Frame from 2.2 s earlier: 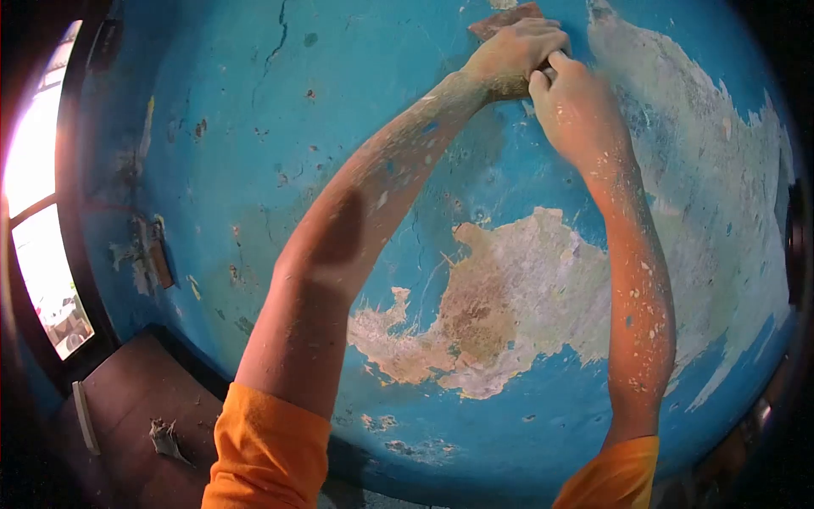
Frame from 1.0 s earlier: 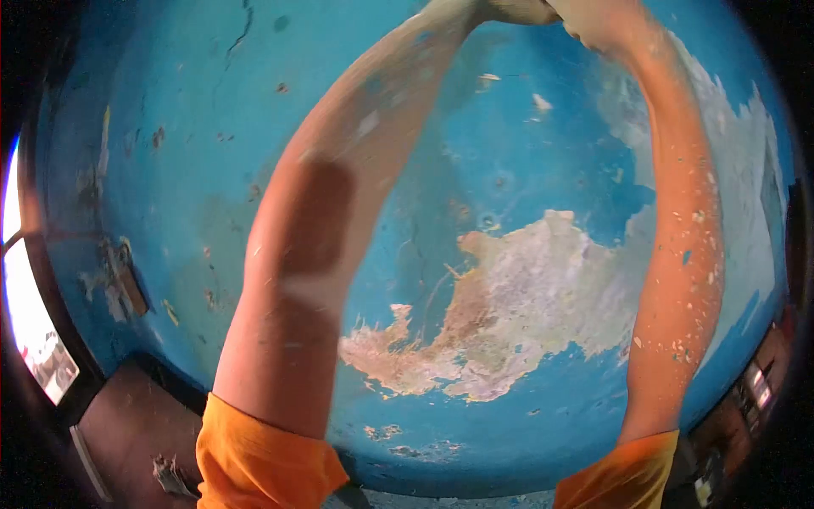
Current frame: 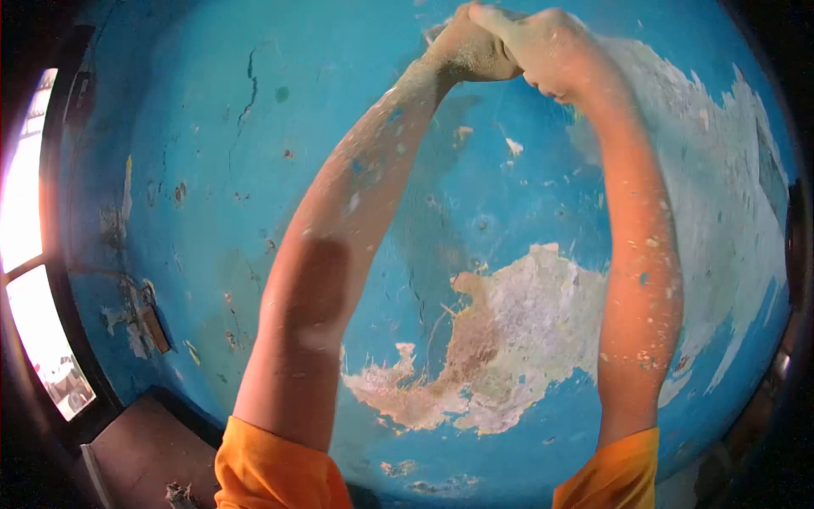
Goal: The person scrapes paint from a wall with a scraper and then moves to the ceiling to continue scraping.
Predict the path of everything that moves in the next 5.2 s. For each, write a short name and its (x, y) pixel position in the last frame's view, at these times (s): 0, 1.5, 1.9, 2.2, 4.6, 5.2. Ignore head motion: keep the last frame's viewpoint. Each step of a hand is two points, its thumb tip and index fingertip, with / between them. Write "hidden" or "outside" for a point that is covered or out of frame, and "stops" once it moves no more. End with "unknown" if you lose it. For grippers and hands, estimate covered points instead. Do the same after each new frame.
wide metal paint scraper: (440, 34) (564, 92) (690, 157) hidden hidden hidden
left hand: (522, 66)/(518, 42) (607, 137)/(607, 110) (683, 183)/(686, 163) (728, 186)/(732, 164) unknown
right hand: (485, 26)/(522, 49) (612, 138)/(614, 131) (689, 197)/(683, 188) (730, 187)/(725, 183) unknown

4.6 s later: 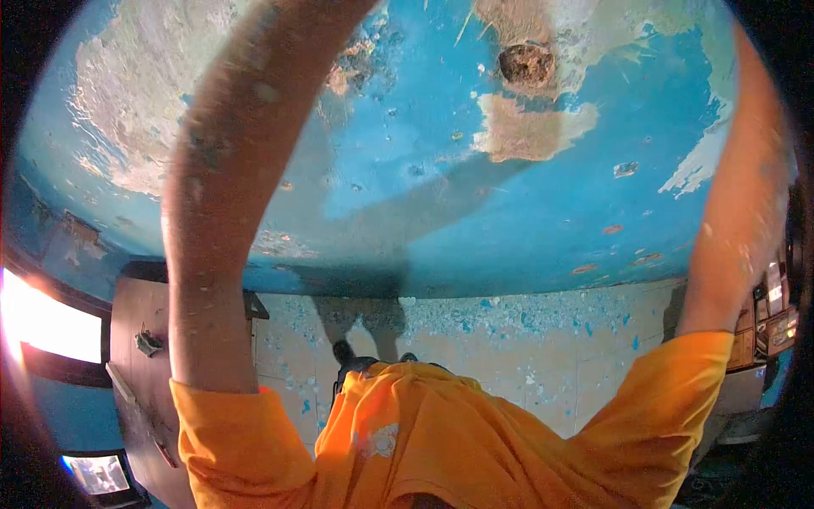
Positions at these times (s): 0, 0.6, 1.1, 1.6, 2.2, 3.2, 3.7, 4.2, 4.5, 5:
wide metal paint scraper: hidden hidden (468, 129) (461, 112) (429, 172) (491, 168) (547, 133) (547, 127) (536, 141) (525, 154)

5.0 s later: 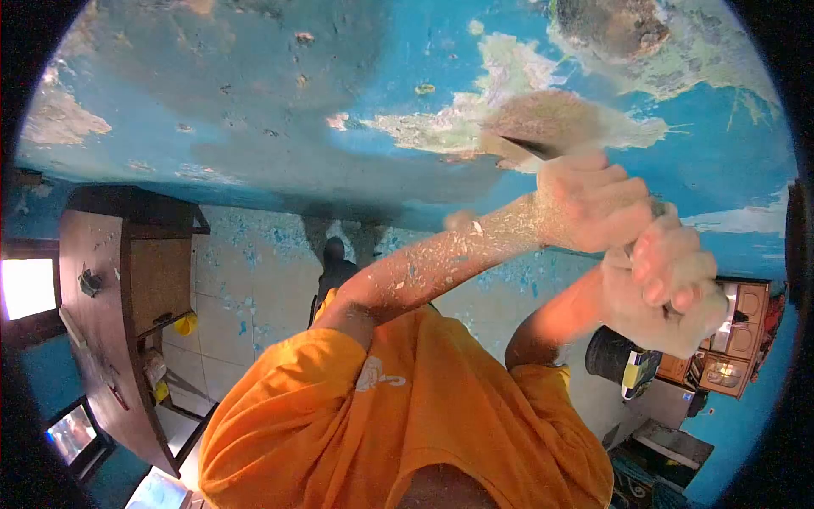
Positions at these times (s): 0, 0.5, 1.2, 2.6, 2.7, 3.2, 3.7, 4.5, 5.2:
wide metal paint scraper: (537, 150) (567, 172) (560, 178) (510, 167) (499, 171) (500, 160) (494, 154) (469, 170) (485, 173)
left hand: (601, 214)/(605, 197) (620, 234)/(625, 226) (606, 227)/(602, 216) (564, 226)/(576, 216) (559, 226)/(572, 216) (547, 217)/(564, 207) (542, 217)/(549, 207) (550, 213)/(544, 208) (555, 215)/(554, 201)
right hand: (613, 232)/(622, 229) (685, 272)/(660, 273) (658, 254)/(642, 259) (612, 229)/(599, 246) (604, 215)/(590, 232) (598, 276)/(590, 290) (560, 237)/(534, 250) (566, 234)/(565, 248) (621, 214)/(609, 241)

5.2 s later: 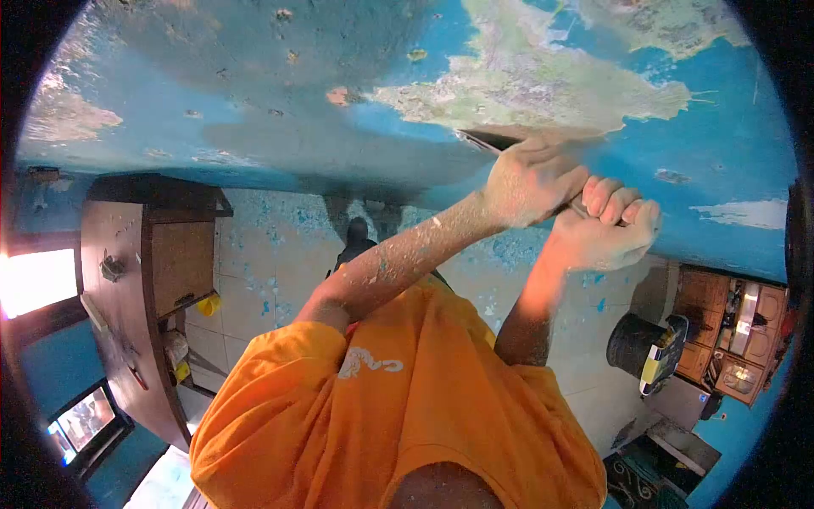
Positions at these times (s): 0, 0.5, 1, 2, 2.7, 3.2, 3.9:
wide metal paint scraper: (493, 144) (544, 164) (511, 148) (577, 152) (494, 153) (486, 163) (482, 160)
left hand: (571, 191)/(571, 176) (604, 222)/(600, 208) (574, 211)/(572, 199) (631, 241)/(627, 235) (553, 213)/(554, 200) (532, 217)/(540, 204) (533, 212)/(530, 209)
right hand: (642, 190)/(629, 221) (656, 246)/(637, 269) (601, 247)/(593, 257) (671, 339)/(654, 329) (621, 244)/(589, 258) (607, 245)/(577, 253) (591, 246)/(568, 251)

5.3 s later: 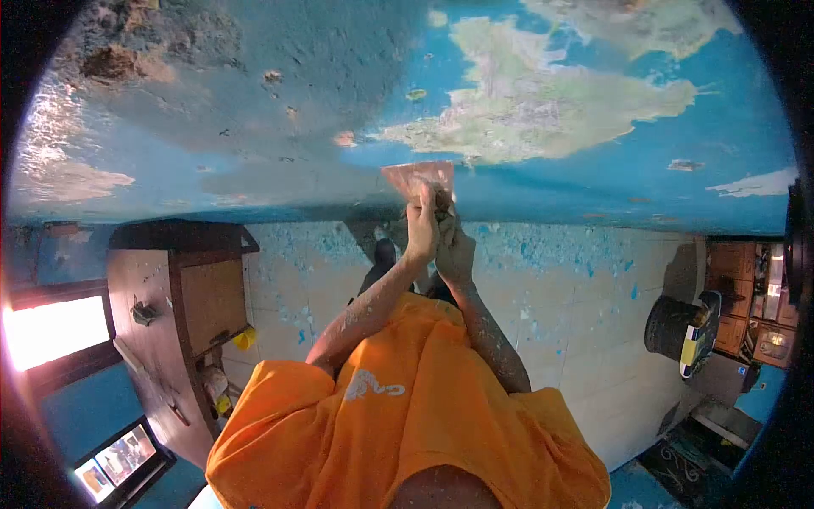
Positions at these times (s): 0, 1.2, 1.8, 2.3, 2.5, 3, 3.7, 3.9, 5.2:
wide metal paint scraper: (421, 182) (418, 183) (421, 172) (418, 180) (421, 187) (423, 178) (410, 179) (408, 177) (414, 166)
left hand: (419, 176)/(443, 197) (420, 180)/(432, 211) (428, 168)/(434, 194) (422, 181)/(427, 204) (425, 182)/(431, 205) (431, 177)/(435, 202) (418, 184)/(426, 214) (423, 182)/(431, 212) (433, 178)/(437, 207)
right hand: (433, 224)/(441, 212) (412, 227)/(429, 207) (413, 217)/(432, 199) (400, 230)/(422, 204) (402, 232)/(426, 209) (408, 221)/(419, 209) (404, 231)/(418, 207) stops

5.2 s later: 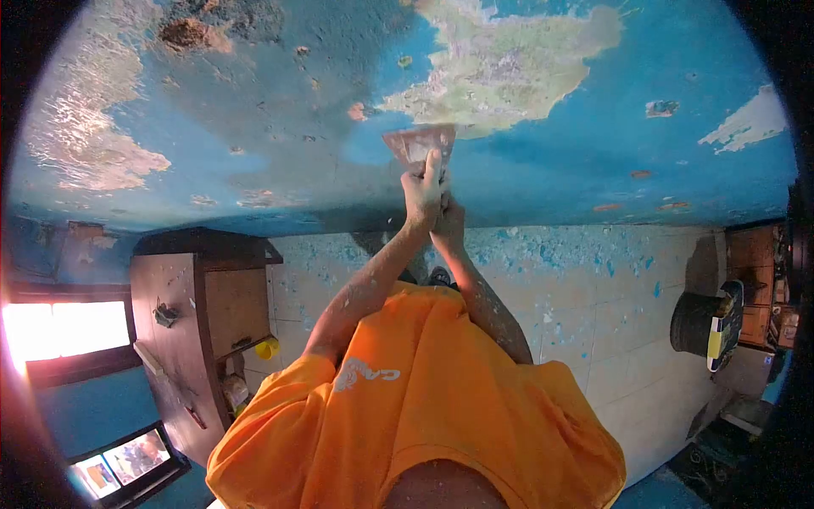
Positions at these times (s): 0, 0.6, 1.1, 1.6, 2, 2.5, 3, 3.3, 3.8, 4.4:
wide metal paint scraper: (421, 146) (426, 151) (426, 145) (408, 119) (396, 116) (420, 139) (421, 116) (426, 106) (454, 93) (487, 86)
left hand: (436, 147)/(442, 175) (441, 151)/(446, 179) (440, 140)/(447, 165) (419, 126)/(441, 146) (404, 119)/(429, 137) (429, 127)/(439, 155) (430, 109)/(447, 146) (431, 88)/(454, 131) (471, 88)/(480, 119) (504, 79)/(510, 104)
right hand: (421, 208)/(429, 191) (423, 207)/(434, 195) (423, 201)/(432, 194) (428, 194)/(433, 182) (424, 177)/(429, 175) (426, 183)/(433, 186) (431, 176)/(440, 197) (445, 165)/(440, 194) (468, 162)/(448, 185) (494, 156)/(467, 165)

